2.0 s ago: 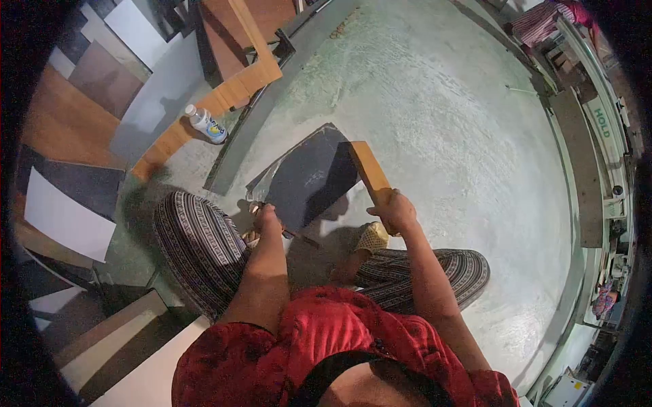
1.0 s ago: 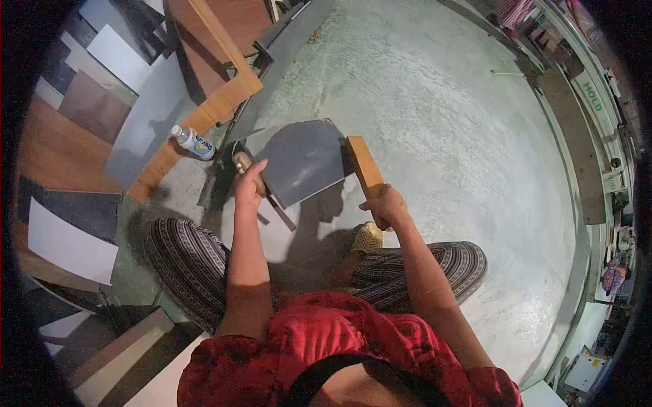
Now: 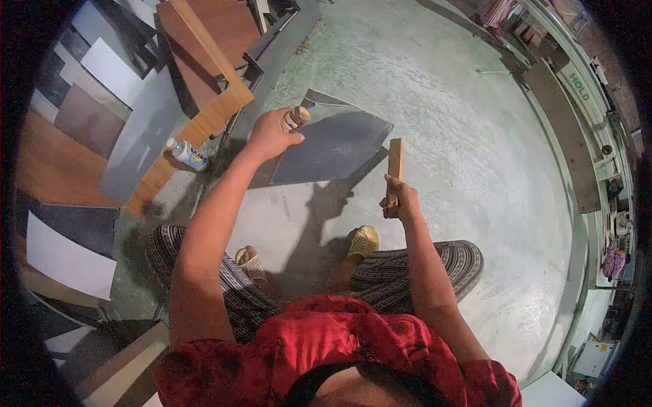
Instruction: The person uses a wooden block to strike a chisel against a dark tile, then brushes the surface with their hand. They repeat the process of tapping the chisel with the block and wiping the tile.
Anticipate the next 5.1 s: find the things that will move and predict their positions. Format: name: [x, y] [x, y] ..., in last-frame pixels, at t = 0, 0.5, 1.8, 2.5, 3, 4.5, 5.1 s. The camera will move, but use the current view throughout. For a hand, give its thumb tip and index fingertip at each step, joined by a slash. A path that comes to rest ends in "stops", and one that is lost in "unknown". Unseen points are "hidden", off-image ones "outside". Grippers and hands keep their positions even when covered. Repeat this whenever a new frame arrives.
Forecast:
wooden block: [394, 175] [386, 179] [371, 176] [414, 141] [397, 157] [321, 175] [314, 174]
wooden-handled chisel: [292, 122] [331, 123] [242, 220] [273, 155] [292, 165] [296, 164] [292, 168]
dark tile: [328, 142] [332, 142] [295, 192] stops
left hand: [301, 140]/[295, 121] [338, 129]/[342, 119] [257, 224]/[259, 222] [288, 159]/[278, 160] [300, 169]/[292, 155] [303, 158]/[302, 153] [308, 168]/[302, 163]
right hand: [388, 177]/[390, 188] [384, 179]/[384, 187] [366, 182]/[372, 190] [398, 179]/[406, 164] [386, 216]/[395, 188] [346, 238]/[362, 195] [343, 240]/[359, 196]

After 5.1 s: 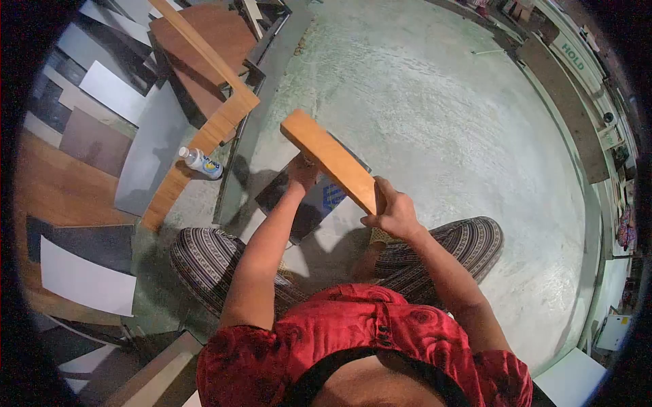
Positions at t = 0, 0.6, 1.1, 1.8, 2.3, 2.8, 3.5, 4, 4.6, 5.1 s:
wooden block: [332, 162] [329, 166] [326, 168] [327, 159] [334, 155] [324, 163] [322, 170] [317, 173] [319, 167] [316, 173]
wooden-handled chisel: [308, 162] hidden hidden [306, 165] [304, 165] [303, 169] [302, 169] stops
left hand: [323, 160]/[316, 156] [317, 162]/[316, 154] [317, 160]/[312, 155] [320, 164]/[315, 156] [314, 166]/[308, 160] [317, 167]/[310, 160] [314, 169]/[310, 162] [308, 171]/[301, 163] stops
right hand: [367, 223]/[377, 179] [366, 224]/[373, 183] [364, 225]/[372, 183] [359, 224]/[371, 181] [361, 218]/[373, 177] [358, 226]/[369, 183] [358, 230]/[367, 188] stops

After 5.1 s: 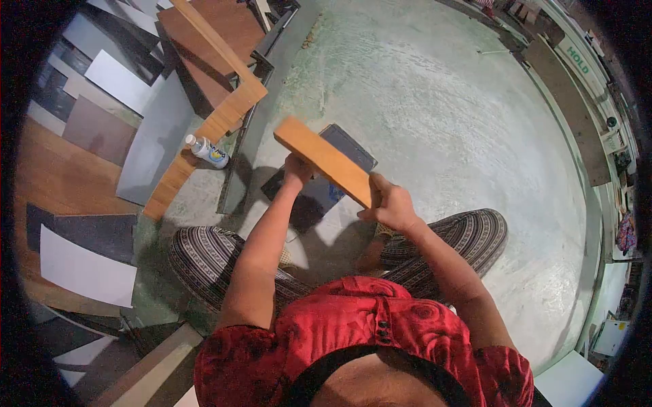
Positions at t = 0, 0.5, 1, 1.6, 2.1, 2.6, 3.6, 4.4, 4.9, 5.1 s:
wooden block: [326, 161] [327, 161] [329, 156] [329, 155] [331, 159] [329, 155] [331, 154] [338, 154] [344, 143] [341, 153]
wooden-handled chisel: [305, 160] [305, 159] [305, 159] [306, 158] [306, 158] hidden hidden hidden [319, 156] hidden
left hand: [319, 159]/[311, 150] [315, 157]/[312, 153] [315, 151]/[313, 151] [320, 155]/[317, 148] [319, 158]/[314, 152] [319, 154]/[315, 152] [326, 162]/[322, 147] [329, 157]/[324, 144] [327, 153]/[326, 152] [331, 152]/[328, 141]

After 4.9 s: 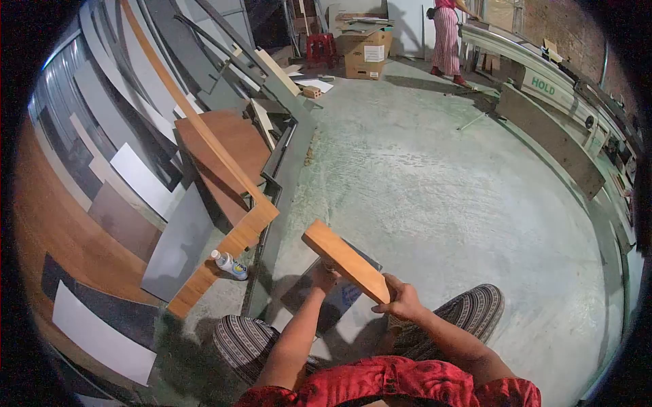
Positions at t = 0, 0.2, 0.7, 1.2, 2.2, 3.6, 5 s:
wooden block: [346, 260] [345, 268] [346, 266] [350, 267] [355, 265] [357, 269] [338, 277]
wooden-handled chisel: [329, 269] hidden hidden hidden hidden hidden [312, 294]
left hand: [336, 266]/[335, 264] [338, 265]/[336, 256] [343, 274]/[338, 259] [346, 269]/[336, 259] [347, 263]/[342, 258] [348, 271]/[344, 260] [319, 295]/[314, 294]
right hand: [374, 311]/[383, 277] [378, 312]/[384, 279] [378, 313]/[385, 277] [379, 311]/[387, 277] [380, 311]/[388, 280] [383, 315]/[390, 283] [348, 305]/[356, 293]

